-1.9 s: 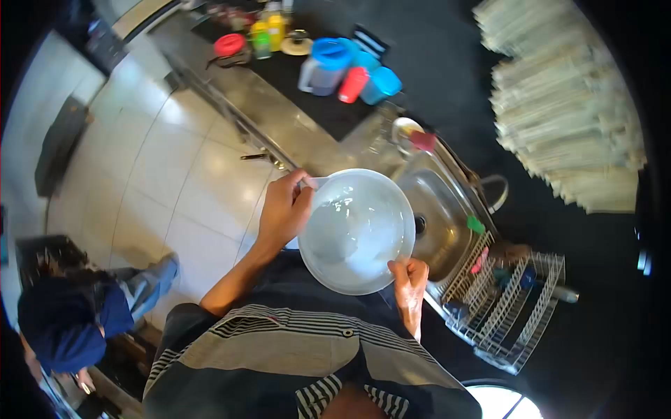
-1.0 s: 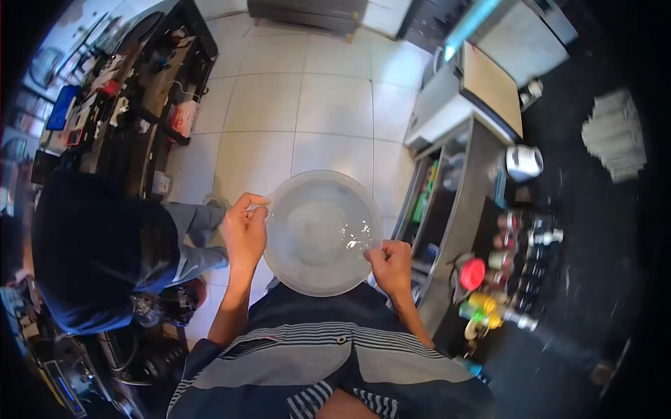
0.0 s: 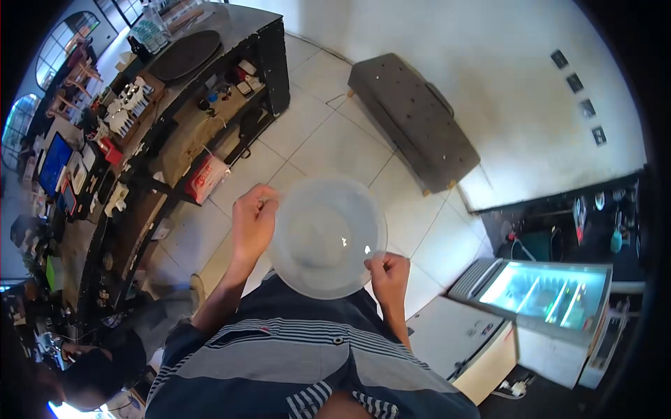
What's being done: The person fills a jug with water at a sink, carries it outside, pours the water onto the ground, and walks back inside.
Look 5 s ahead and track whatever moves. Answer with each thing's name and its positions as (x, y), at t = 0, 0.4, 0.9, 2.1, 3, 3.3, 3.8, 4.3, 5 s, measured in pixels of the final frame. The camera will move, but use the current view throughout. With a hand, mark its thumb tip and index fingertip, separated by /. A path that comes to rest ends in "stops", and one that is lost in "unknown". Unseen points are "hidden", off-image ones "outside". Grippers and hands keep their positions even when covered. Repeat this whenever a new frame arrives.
translucent plastic jug: (327, 238) (362, 72) outside outside (126, 14) (96, 41) (62, 85) (36, 131) (19, 184)
left hand: (274, 203)/(278, 202) (319, 55)/(323, 54) outside outside (119, 20)/(119, 21) (92, 47)/(91, 48) (58, 93)/(58, 94) (34, 139)/(34, 140) (18, 192)/(18, 193)
right hand: (369, 260)/(370, 269) (398, 86)/(400, 96) outside/(372, 3) outside (131, 9)/(133, 8) (98, 36)/(100, 35) (65, 78)/(67, 76) (38, 125)/(39, 123) (20, 177)/(21, 175)

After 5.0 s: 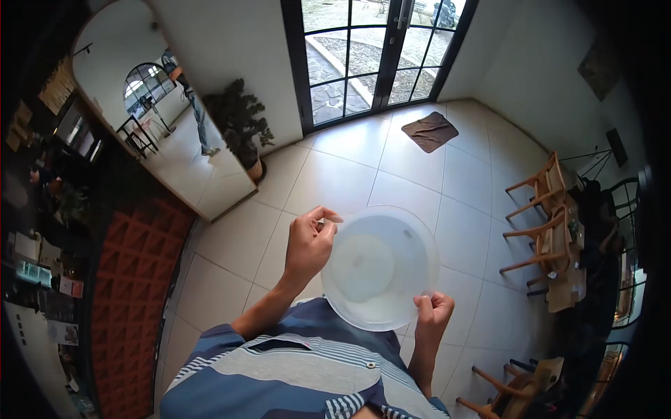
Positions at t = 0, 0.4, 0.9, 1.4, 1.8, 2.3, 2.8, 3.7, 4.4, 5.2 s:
translucent plastic jug: (379, 268) (448, 124) (463, 70) (459, 46) (453, 39) (458, 42) (461, 44) (459, 39) (425, 30) (354, 12)
black-framed glass door: (344, 48) (344, 48) (344, 48) (344, 48) (344, 48) (344, 48) (332, 20) (261, 121) stops
left hand: (331, 226)/(339, 224) (411, 100)/(415, 99) (439, 54)/(442, 55) (438, 35)/(439, 35) (433, 30)/(434, 30) (439, 34)/(440, 34) (396, 6)/(390, 8) (446, 32)/(442, 32) (414, 28)/(410, 27) (340, 13)/(337, 12)
right hand: (421, 298)/(424, 310) (479, 143)/(485, 153) (485, 84)/(487, 89) (475, 54)/(477, 58) (468, 46)/(468, 49) (472, 48)/(472, 50) (477, 48)/(476, 50) (473, 46)/(475, 49) (439, 32)/(441, 35) (369, 11)/(369, 14)

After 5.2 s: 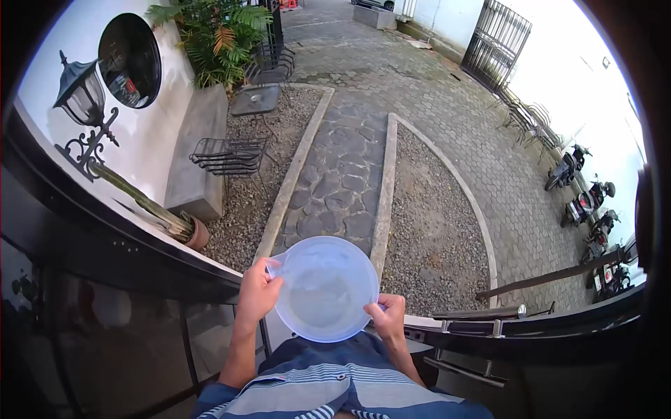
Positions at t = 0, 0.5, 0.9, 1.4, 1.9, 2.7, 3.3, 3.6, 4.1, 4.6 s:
translucent plastic jug: (325, 289) (382, 183) (443, 164) (504, 188) (529, 239) (491, 284) (490, 267) (493, 255) (525, 235) (531, 247)
left hand: (280, 281)/(279, 269) (352, 162)/(357, 155) (430, 139)/(435, 139) (501, 168)/(505, 170) (536, 228)/(536, 231) (457, 159)/(452, 158) (499, 156)/(500, 156) (529, 172)/(530, 175) (502, 166)/(499, 167) (538, 188)/(536, 188)
right hand: (368, 308)/(368, 309) (409, 209)/(408, 216) (452, 190)/(449, 192) (506, 199)/(502, 204) (521, 251)/(520, 248) (497, 288)/(487, 292) (501, 277)/(488, 278) (502, 270)/(493, 264) (525, 236)/(524, 230) (530, 242)/(529, 238)

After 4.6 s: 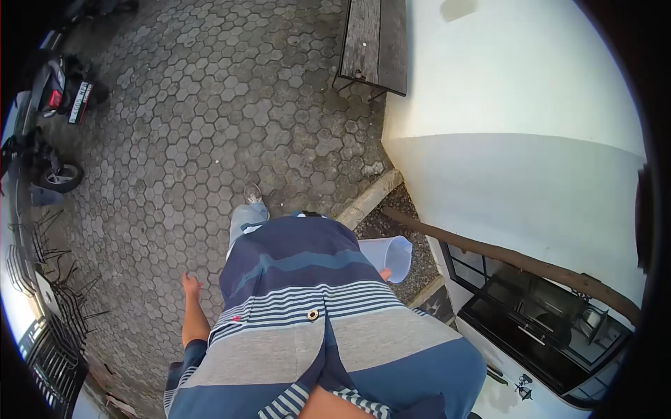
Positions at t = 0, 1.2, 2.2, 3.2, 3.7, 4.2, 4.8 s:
translucent plastic jug: (384, 259) outside outside outside outside outside outside
left hand: (194, 278)/(186, 270) (166, 21)/(167, 24) outside outside unknown
right hand: (385, 269)/(377, 273) outside outside outside outside outside outside

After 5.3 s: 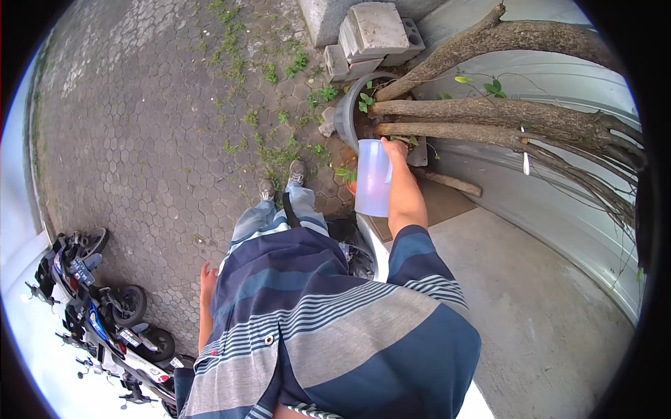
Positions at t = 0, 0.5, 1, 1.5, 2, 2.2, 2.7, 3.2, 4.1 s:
translucent plastic jug: (375, 178) (388, 179) (352, 226) (274, 326) (253, 381) (258, 395) outside outside outside
left hand: (213, 268)/(208, 258) (203, 227)/(198, 215) (283, 200)/(286, 181) (275, 309)/(286, 304) (260, 379)/(270, 378) (267, 397)/(273, 396) outside/(290, 418) outside outside
right hand: (381, 138)/(392, 146) (373, 148)/(385, 152) (344, 262)/(349, 259) (260, 342)/(262, 336) (238, 382)/(235, 376) (243, 395)/(239, 387) outside outside outside

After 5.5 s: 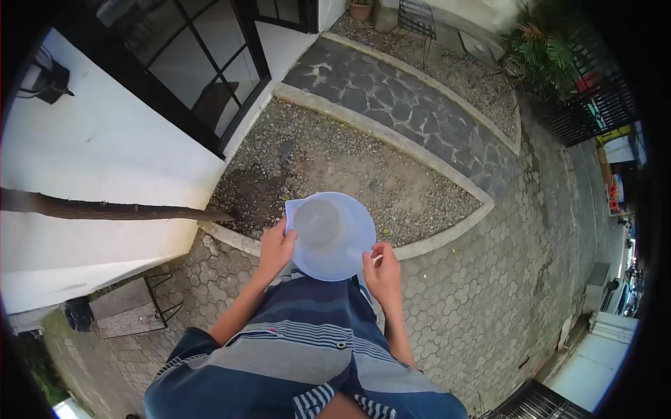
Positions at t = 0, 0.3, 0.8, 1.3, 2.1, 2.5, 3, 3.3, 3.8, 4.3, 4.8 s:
translucent plastic jug: (329, 235) (342, 135) (378, 29) outside outside outside outside outside outside outside outside
black-framed glass door: (281, 10) (281, 10) (281, 10) (281, 10) (281, 10) outside outside outside outside outside outside
left hand: (292, 233)/(294, 221) (308, 139)/(306, 134) (356, 18)/(356, 15) (299, 2)/(298, 5) outside outside outside outside outside outside outside
right hand: (365, 255)/(373, 249) (377, 141)/(383, 142) (400, 39)/(399, 43) outside outside outside outside outside outside outside outside

